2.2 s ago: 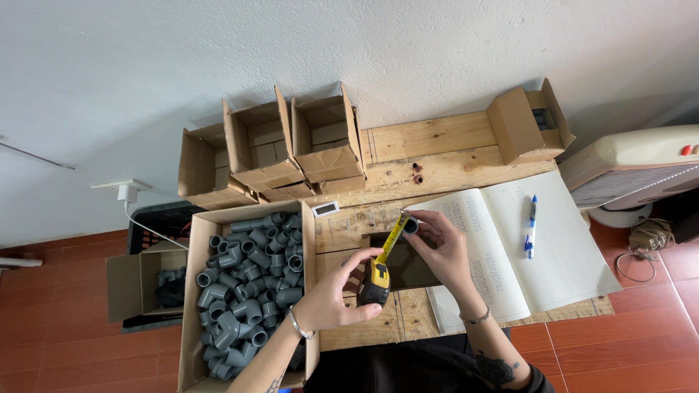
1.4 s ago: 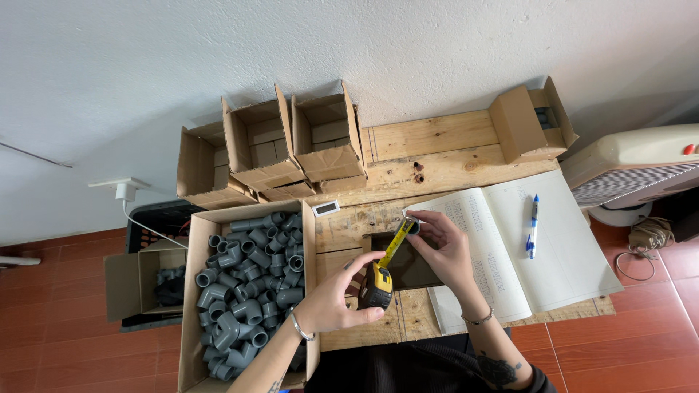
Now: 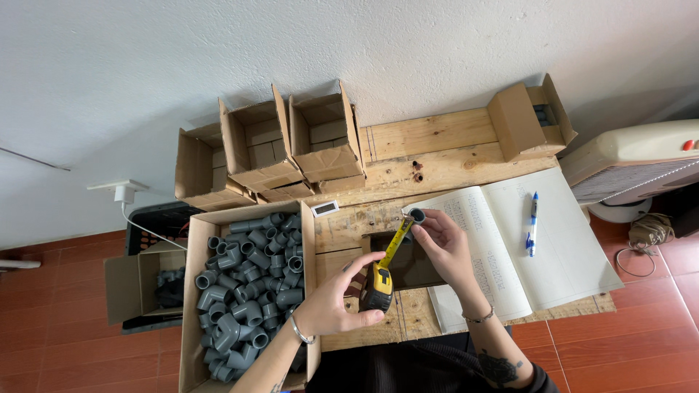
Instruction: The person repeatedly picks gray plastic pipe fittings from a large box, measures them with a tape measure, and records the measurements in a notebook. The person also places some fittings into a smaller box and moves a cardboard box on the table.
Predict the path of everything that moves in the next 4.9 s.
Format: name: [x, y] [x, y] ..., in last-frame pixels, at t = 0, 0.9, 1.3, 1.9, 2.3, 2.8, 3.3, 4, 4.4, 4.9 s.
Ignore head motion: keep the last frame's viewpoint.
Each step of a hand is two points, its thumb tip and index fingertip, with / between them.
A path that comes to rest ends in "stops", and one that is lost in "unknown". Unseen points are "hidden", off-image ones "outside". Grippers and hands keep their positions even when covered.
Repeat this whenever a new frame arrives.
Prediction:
right hand: [413, 228]/[413, 217] [414, 228]/[413, 219] [414, 228]/[413, 220] [414, 228]/[413, 219] [426, 219]/[421, 214] [427, 216]/[422, 215] [426, 216]/[423, 215] [426, 216]/[423, 215] [429, 216]/[425, 215] [414, 226]/[405, 216]

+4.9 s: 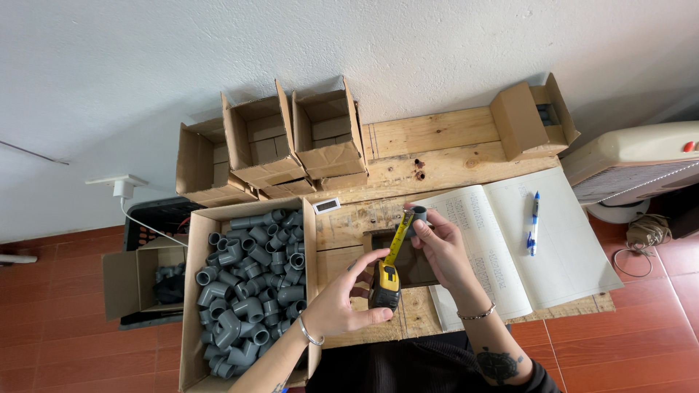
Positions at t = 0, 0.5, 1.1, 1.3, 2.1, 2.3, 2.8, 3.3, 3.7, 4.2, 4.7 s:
gray plastic elbow fitting: [417, 218] [407, 223] [403, 222] [403, 222] [403, 222] [404, 217] stops

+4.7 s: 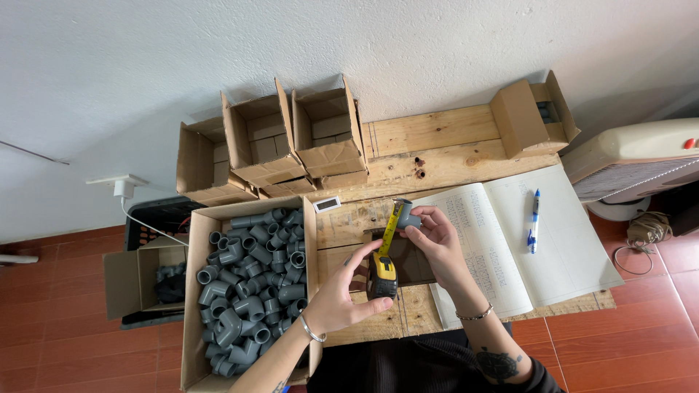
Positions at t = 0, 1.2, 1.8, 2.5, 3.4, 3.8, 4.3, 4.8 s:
gray plastic elbow fitting: [406, 214] [418, 222] [418, 221] [418, 221] [402, 212] stops
left hand: [391, 303]/[384, 242] [393, 318]/[395, 256] [393, 319]/[395, 255] [393, 318]/[395, 256] [393, 312]/[391, 251] stops
right hand: [409, 228]/[411, 215] [430, 217]/[415, 214] [430, 217]/[415, 214] [431, 217]/[415, 213] [420, 222]/[408, 208] stops

